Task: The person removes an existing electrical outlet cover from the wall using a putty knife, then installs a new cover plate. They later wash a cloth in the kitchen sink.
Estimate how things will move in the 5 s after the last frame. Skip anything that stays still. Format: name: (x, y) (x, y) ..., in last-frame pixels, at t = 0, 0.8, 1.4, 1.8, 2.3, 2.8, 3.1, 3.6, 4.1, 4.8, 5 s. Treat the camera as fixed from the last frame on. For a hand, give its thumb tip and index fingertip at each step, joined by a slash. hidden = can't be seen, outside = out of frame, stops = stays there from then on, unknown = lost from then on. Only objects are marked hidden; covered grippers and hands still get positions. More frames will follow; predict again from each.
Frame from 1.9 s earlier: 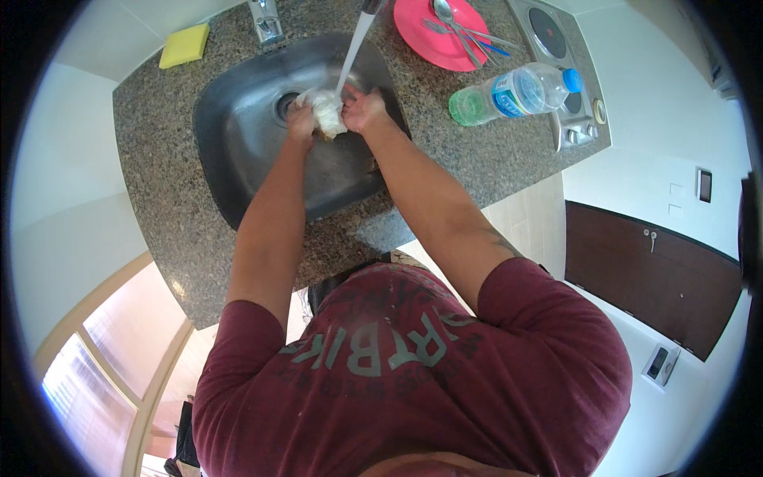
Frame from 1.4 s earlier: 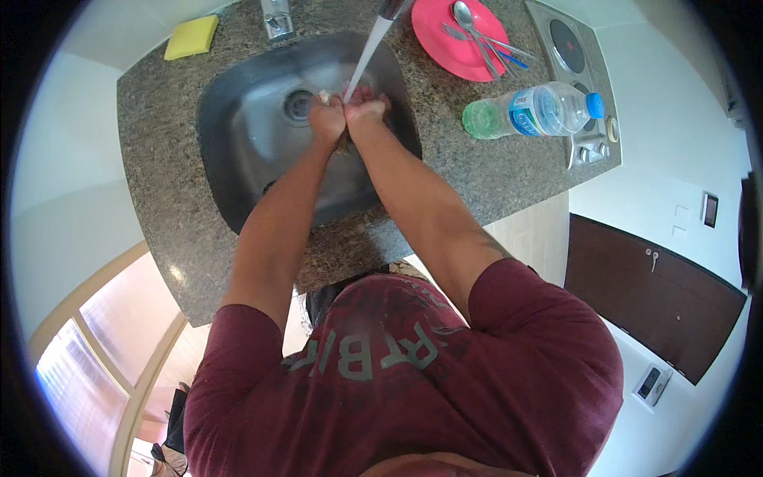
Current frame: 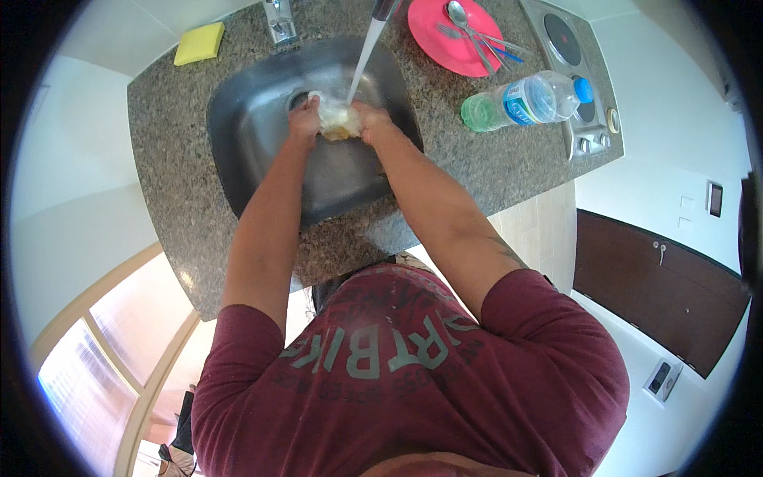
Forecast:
stained white cloth: (337, 118) (344, 104) (356, 106) (351, 109) (345, 119) (350, 117) (332, 121) (333, 119) (353, 95) (336, 110) (341, 115)
left hand: (319, 96)/(322, 100) (314, 95)/(337, 96) (333, 92)/(354, 97) (338, 103)/(341, 98) (329, 98)/(341, 95) (341, 101)/(354, 103) (328, 100)/(343, 103) (330, 104)/(345, 105) (321, 102)/(328, 103) (325, 95)/(344, 93) (336, 93)/(358, 94)
right hand: (352, 97)/(356, 103) (322, 94)/(331, 100) (342, 88)/(336, 97) (372, 81)/(352, 86) (360, 99)/(352, 101) (347, 98)/(347, 104) (334, 107)/(333, 111) (336, 105)/(339, 104) (372, 86)/(358, 79) (331, 100)/(342, 90) (352, 91)/(347, 94)

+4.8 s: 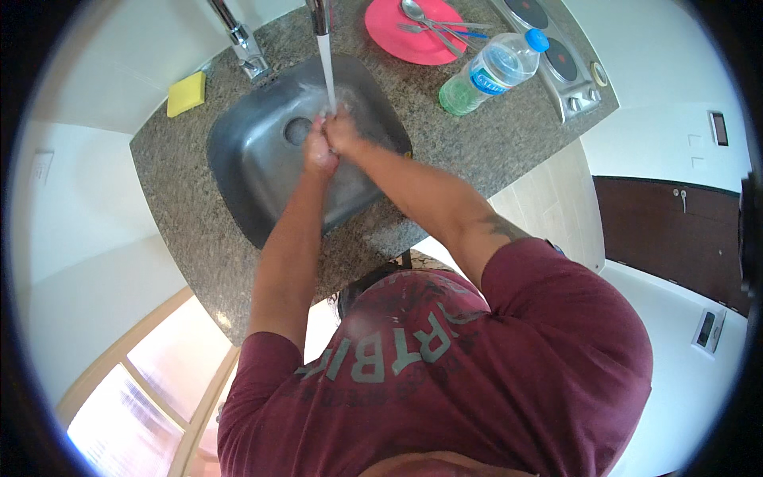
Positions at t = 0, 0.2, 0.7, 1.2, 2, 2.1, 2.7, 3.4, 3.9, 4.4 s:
stained white cloth: (330, 126) (336, 130) (339, 131) (312, 126) (348, 116) (354, 122) (334, 132) (341, 131) (337, 132) (347, 131)
left hand: (316, 114)/(335, 109) (326, 110)/(347, 106) (327, 116)/(336, 115) (311, 118)/(321, 111) (332, 122)/(327, 114) (339, 129)/(338, 120) (323, 131)/(323, 122) (343, 121)/(343, 119) (332, 111)/(343, 112) (353, 125)/(343, 125)
right hand: (324, 118)/(333, 107) (342, 105)/(339, 109) (345, 104)/(345, 109) (324, 117)/(324, 111) (360, 99)/(362, 107) (367, 97)/(362, 105) (351, 103)/(349, 109) (346, 102)/(339, 107) (341, 117)/(340, 114) (336, 113)/(328, 121)

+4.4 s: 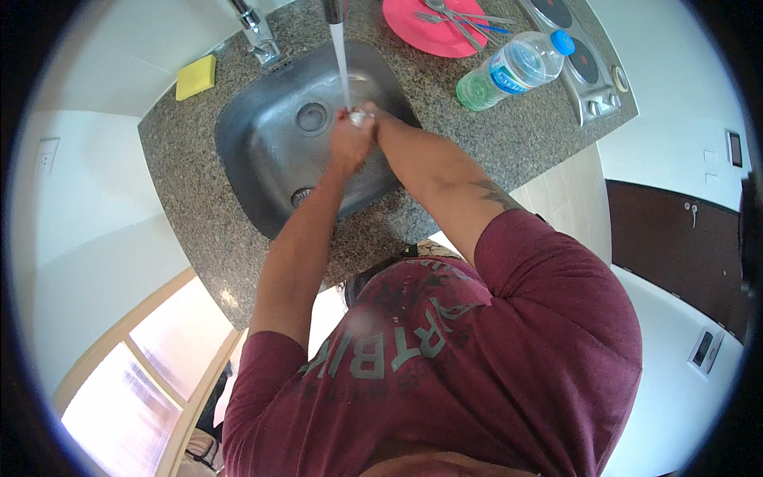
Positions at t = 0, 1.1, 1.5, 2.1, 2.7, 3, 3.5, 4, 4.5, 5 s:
stained white cloth: (359, 119) (292, 136) (333, 128) (317, 129) (329, 127) (344, 134) (338, 154) (344, 155) (323, 117) (329, 121)
left hand: (365, 114)/(355, 114) (259, 114)/(260, 104) (288, 113)/(296, 98) (305, 133)/(318, 120) (322, 108)/(335, 110) (336, 109)/(342, 124) (337, 120)/(335, 135) (341, 117)/(337, 127) (322, 107)/(319, 105) (304, 100)/(322, 105)
right hand: (348, 101)/(340, 108) (353, 100)/(325, 115) (337, 106)/(322, 117) (323, 115)/(325, 116) (317, 130)/(319, 107) (338, 156)/(339, 120) (351, 171)/(351, 145) (352, 167)/(348, 133) (363, 151)/(338, 124) (361, 143)/(342, 131)

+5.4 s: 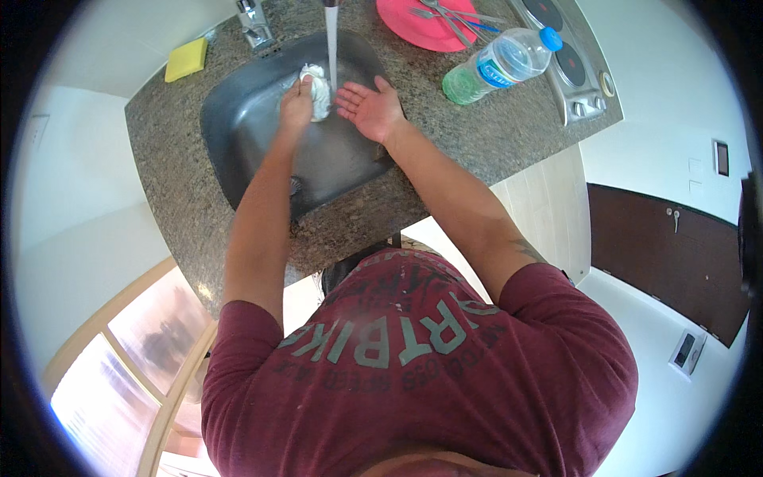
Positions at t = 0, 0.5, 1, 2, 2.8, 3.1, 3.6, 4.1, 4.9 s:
stained white cloth: (316, 93) (322, 115) (334, 119) (323, 120) (348, 121) (340, 116) (317, 124) (295, 131) (295, 145)
left hand: (306, 78)/(307, 82) (308, 98)/(317, 99) (324, 93)/(334, 94) (313, 92)/(323, 98) (280, 100)/(284, 105) (285, 101)/(290, 106) (300, 110)/(308, 99) (275, 118)/(285, 111) (258, 142)/(268, 134)
right hand: (376, 75)/(340, 84) (343, 85)/(336, 97) (336, 92)/(333, 107) (330, 106)/(330, 95) (343, 96)/(345, 97) (359, 79)/(340, 89) (314, 103)/(309, 104) (290, 110)/(283, 114) (276, 138)/(269, 127)

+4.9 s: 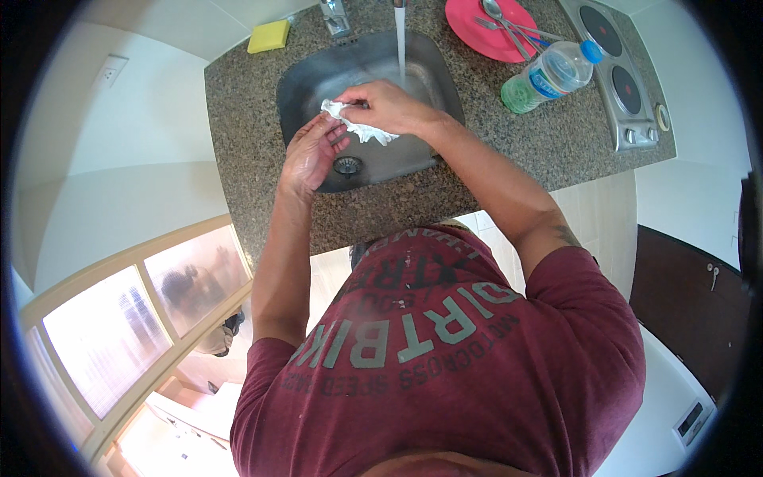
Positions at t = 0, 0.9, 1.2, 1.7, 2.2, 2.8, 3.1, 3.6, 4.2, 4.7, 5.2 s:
stained white cloth: (360, 124) (367, 120) (369, 122) (371, 125) (372, 129) (371, 134) (368, 135) (378, 139) (388, 123) (382, 121) (402, 99)
left hand: (328, 115)/(337, 111) (340, 112)/(346, 110) (332, 110)/(339, 107) (344, 114)/(351, 112) (334, 115)/(343, 112) (338, 117)/(345, 114) (342, 118)/(349, 115) (350, 120)/(356, 122) (318, 113)/(323, 118) (325, 116)/(326, 116) (378, 87)/(384, 89)
right hand: (344, 114)/(340, 105) (351, 109)/(346, 101) (351, 106)/(354, 103) (355, 113)/(362, 108) (356, 106)/(353, 108) (350, 118)/(353, 112) (353, 120)/(358, 115) (363, 104)/(362, 109) (378, 95)/(372, 99) (370, 96)/(366, 98) (405, 67)/(398, 71)

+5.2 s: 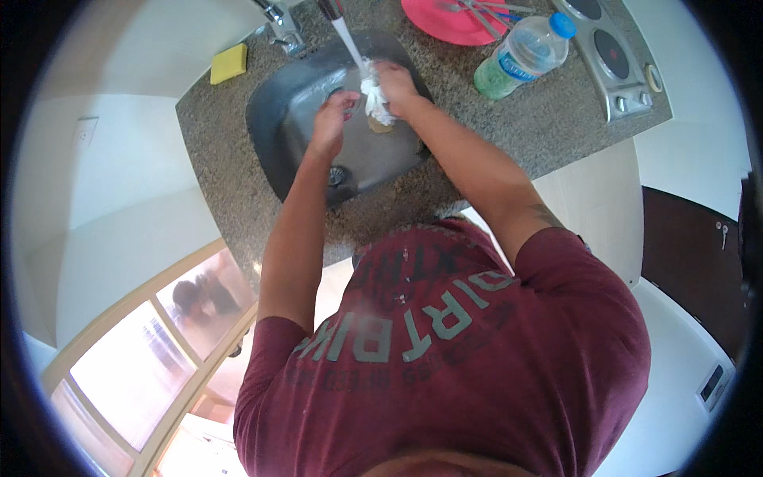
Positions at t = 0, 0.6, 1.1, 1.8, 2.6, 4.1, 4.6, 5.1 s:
stained white cloth: (377, 99) (376, 106) (389, 98) (375, 114) (351, 122) (233, 213) (233, 213) hidden
left hand: (349, 93)/(356, 93) (363, 78)/(367, 79) (375, 83)/(368, 84) (368, 79)/(376, 75) (341, 93)/(347, 100) (328, 443)/(320, 436) (401, 361)/(410, 356) (374, 380)/(384, 374)
right hand: (375, 65)/(368, 70) (370, 66)/(368, 71) (392, 72)/(394, 81) (364, 105)/(358, 108) (346, 147)/(353, 134) (251, 187)/(230, 147) (372, 271)/(378, 267) (296, 323)/(303, 322)

